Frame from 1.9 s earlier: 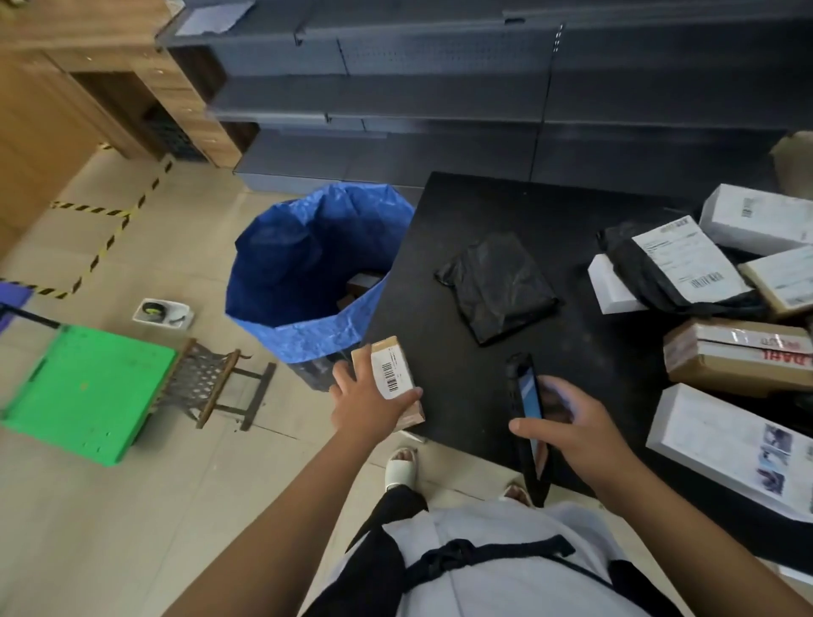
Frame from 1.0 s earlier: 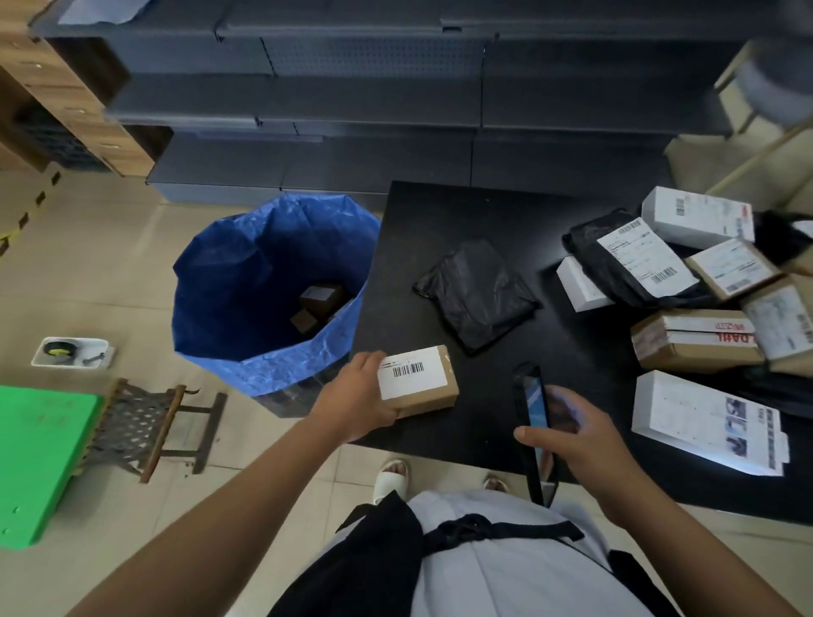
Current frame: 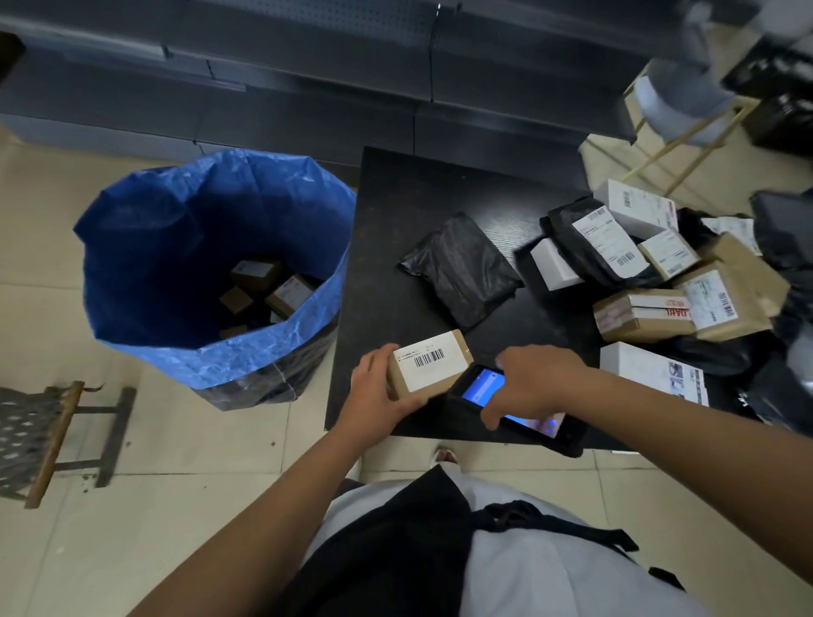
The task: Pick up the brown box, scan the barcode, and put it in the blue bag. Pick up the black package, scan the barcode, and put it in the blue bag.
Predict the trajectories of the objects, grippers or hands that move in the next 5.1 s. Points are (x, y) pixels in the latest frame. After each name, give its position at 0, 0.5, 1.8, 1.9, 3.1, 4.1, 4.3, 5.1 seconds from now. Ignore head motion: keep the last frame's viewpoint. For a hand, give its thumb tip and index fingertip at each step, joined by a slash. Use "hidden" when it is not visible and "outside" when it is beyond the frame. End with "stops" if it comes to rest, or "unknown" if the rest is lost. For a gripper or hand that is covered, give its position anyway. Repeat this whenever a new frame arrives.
black plastic package with white label: (462, 268) (462, 268) (462, 268) (462, 268) (462, 268) (444, 273) (475, 283) (471, 357)
black handheld barcode scanner: (521, 410) (527, 416) (569, 414) (562, 416) (539, 430) (665, 432) (657, 429) (652, 430)
left hand: (421, 398)/(396, 346) (425, 397)/(393, 340) (423, 397)/(393, 340) (422, 403)/(395, 339) (385, 328)/(380, 314) (450, 276)/(451, 277) (494, 331)/(493, 330) (449, 360)/(462, 331)
right hand: (484, 423)/(508, 388) (487, 422)/(518, 392) (521, 423)/(554, 392) (521, 428)/(554, 397) (518, 419)/(520, 395) (653, 418)/(643, 391) (649, 417)/(628, 386) (635, 421)/(631, 395)

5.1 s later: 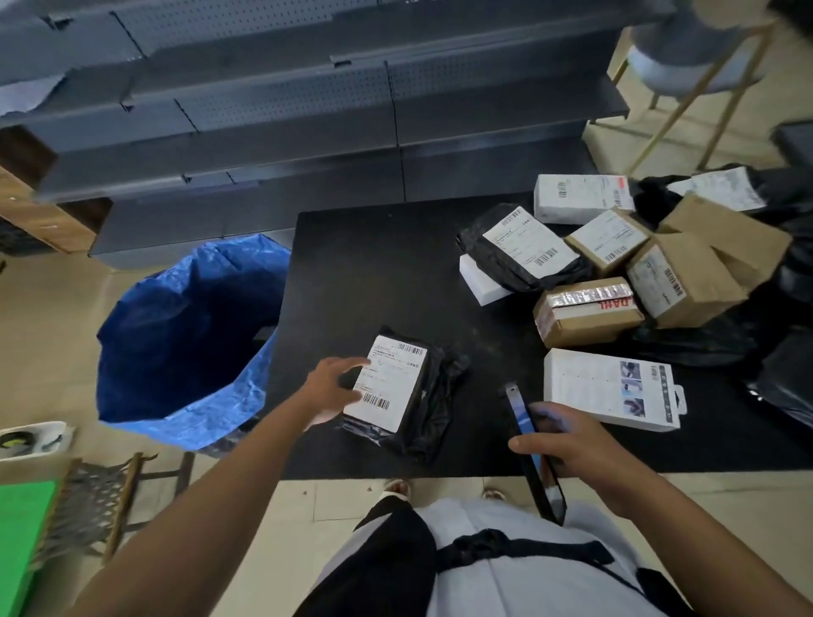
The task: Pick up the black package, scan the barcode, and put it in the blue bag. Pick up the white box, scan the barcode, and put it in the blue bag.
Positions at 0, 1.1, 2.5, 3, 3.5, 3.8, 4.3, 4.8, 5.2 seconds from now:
black plastic package with white label: (403, 389) (451, 387) (422, 384) (399, 395) (351, 406) (314, 408) (257, 356) (265, 363) (265, 363)
black handheld barcode scanner: (533, 450) (445, 472) (554, 458) (555, 440) (490, 434) (407, 423) (302, 406) (343, 427) (450, 428)
left hand: (353, 398)/(368, 366) (394, 415)/(397, 376) (442, 390)/(396, 357) (442, 409)/(387, 371) (374, 421)/(315, 390) (294, 425)/(243, 403) (187, 374)/(144, 352) (244, 404)/(247, 385) (350, 402)/(364, 385)
right hand: (505, 442)/(516, 411) (412, 470)/(441, 447) (520, 440)/(531, 430) (524, 429)/(532, 406) (459, 421)/(468, 397) (374, 416)/(395, 390) (272, 398)/(303, 377) (318, 413)/(348, 397) (429, 407)/(447, 395)

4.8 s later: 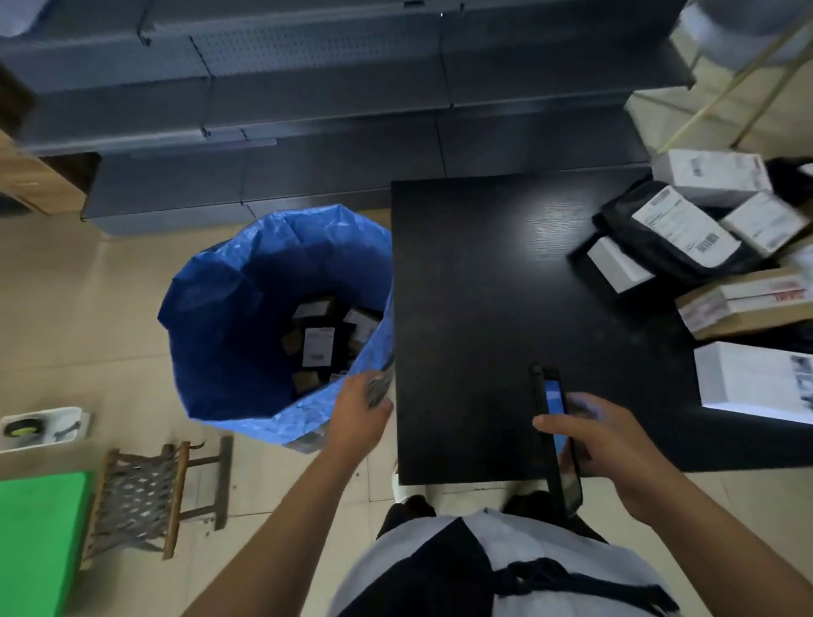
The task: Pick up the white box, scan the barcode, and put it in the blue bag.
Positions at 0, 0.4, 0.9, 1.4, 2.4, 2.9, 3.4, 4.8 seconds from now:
white product box with hang tab: (757, 380) (757, 380) (756, 382) (728, 384) (491, 384) (462, 389) (465, 382) (482, 376)
black handheld barcode scanner: (558, 438) (693, 439) outside outside (743, 423) (710, 422) (674, 416) (767, 477)
left hand: (389, 404)/(383, 382) (522, 403)/(535, 385) (761, 411)/(790, 360) (757, 432)/(793, 359) (555, 412)/(493, 374) (489, 415)/(474, 393) (519, 401)/(461, 362) (492, 393)/(544, 358)
right hand: (531, 423)/(540, 401) (670, 417)/(669, 401) outside outside (725, 405)/(708, 369) (688, 406)/(679, 381) (654, 399)/(650, 371) (746, 455)/(742, 433)

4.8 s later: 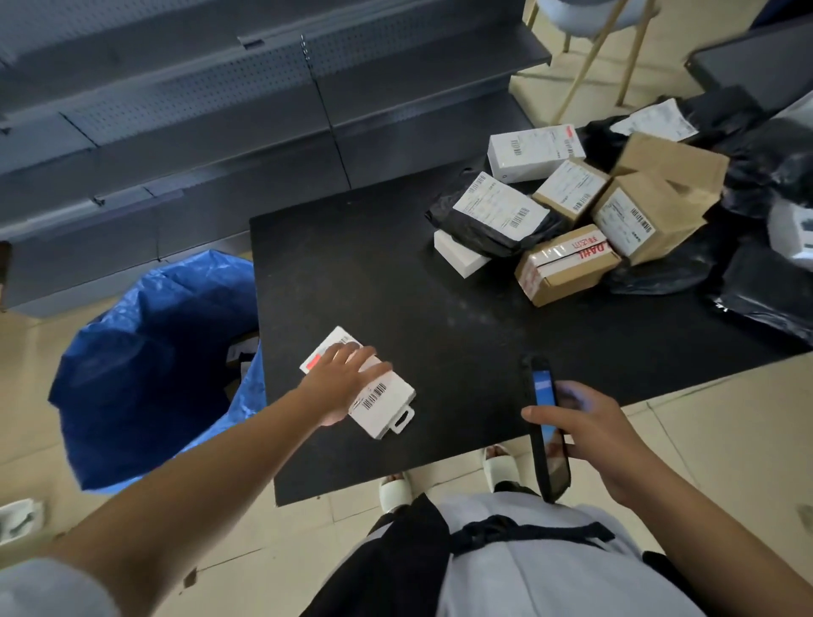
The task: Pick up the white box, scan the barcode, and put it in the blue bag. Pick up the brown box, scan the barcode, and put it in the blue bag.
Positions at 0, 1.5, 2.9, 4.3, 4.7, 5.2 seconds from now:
white product box with hang tab: (360, 383) (368, 379) (357, 386) (145, 385) hidden hidden
black handheld barcode scanner: (546, 426) (424, 447) (528, 396) (297, 415) (378, 392) (624, 392)
left hand: (348, 400)/(388, 357) (350, 393)/(339, 367) (392, 426)/(341, 376) (133, 359)/(113, 339) (301, 410)/(303, 387) (518, 355)/(519, 331)
right hand: (523, 411)/(533, 389) (387, 455)/(412, 429) (500, 389)/(507, 367) (266, 411)/(298, 384) (341, 386)/(382, 354) (601, 380)/(605, 346)

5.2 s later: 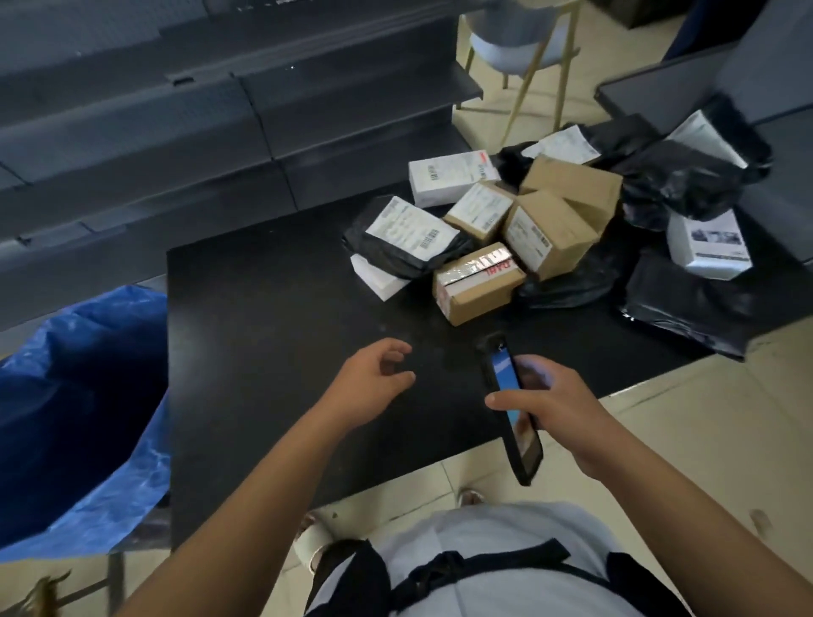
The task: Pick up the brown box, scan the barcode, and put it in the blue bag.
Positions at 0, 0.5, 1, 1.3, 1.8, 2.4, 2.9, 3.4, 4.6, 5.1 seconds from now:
brown box with red-lettered tape: (478, 284) (481, 282) (454, 339) (390, 384) (295, 405) (301, 405) (281, 420) (285, 419) stops
black handheld barcode scanner: (512, 407) (632, 462) (596, 432) (526, 419) (445, 414) (416, 427) (393, 442) (340, 464) (288, 451) (301, 462)
left hand: (413, 376)/(414, 351) (474, 304)/(466, 259) (455, 366)/(462, 324) (380, 397)/(359, 358) (256, 415)/(264, 412) (306, 418)/(256, 381) (261, 436)/(247, 422) (255, 438)/(232, 407) (253, 436)/(219, 385) (253, 437)/(228, 389)
right hand: (484, 397)/(497, 361) (604, 440)/(617, 411) (574, 414)/(580, 383) (499, 406)/(506, 369) (413, 404)/(426, 369) (386, 415)/(402, 383) (360, 435)/(381, 398) (301, 480)/(321, 440) (255, 475)/(282, 441) (271, 485)/(298, 446)

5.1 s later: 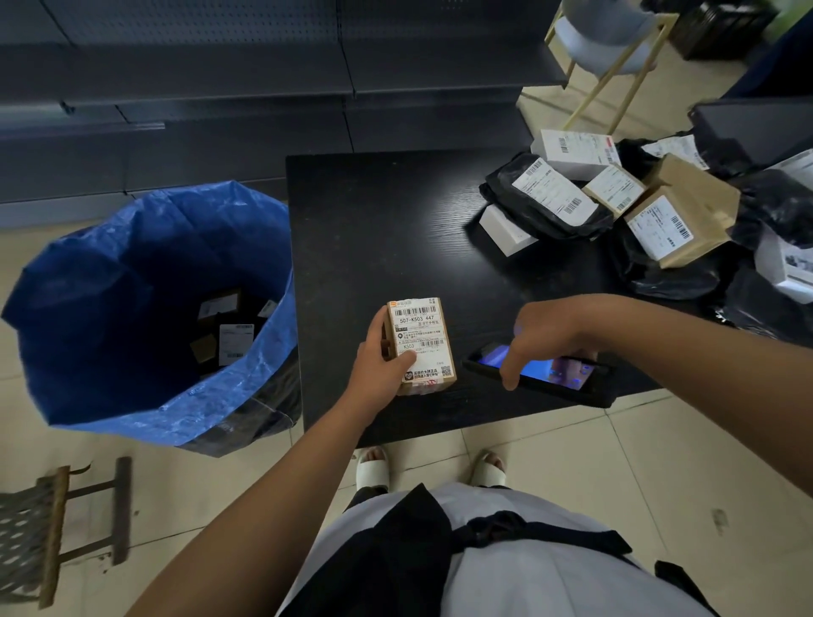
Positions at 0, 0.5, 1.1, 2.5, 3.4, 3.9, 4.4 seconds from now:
brown box with red-lettered tape: (420, 345) (424, 344) (483, 334) (197, 248) hidden hidden hidden
chunky brown box with side label: (675, 225) (675, 225) (675, 225) (675, 225) (675, 225) (665, 237) (699, 251)
black handheld barcode scanner: (540, 373) (575, 386) (620, 360) (453, 318) (718, 353) outside outside
left hand: (409, 353)/(386, 304) (421, 357)/(385, 335) (508, 362)/(450, 312) (163, 217)/(119, 217) (608, 291)/(619, 281) (690, 240)/(744, 219) (733, 264)/(765, 212)
right hand: (504, 390)/(532, 359) (554, 377)/(549, 371) (598, 350)/(596, 340) (441, 308)/(441, 291) (716, 333)/(702, 318) outside/(809, 355) outside/(797, 340)

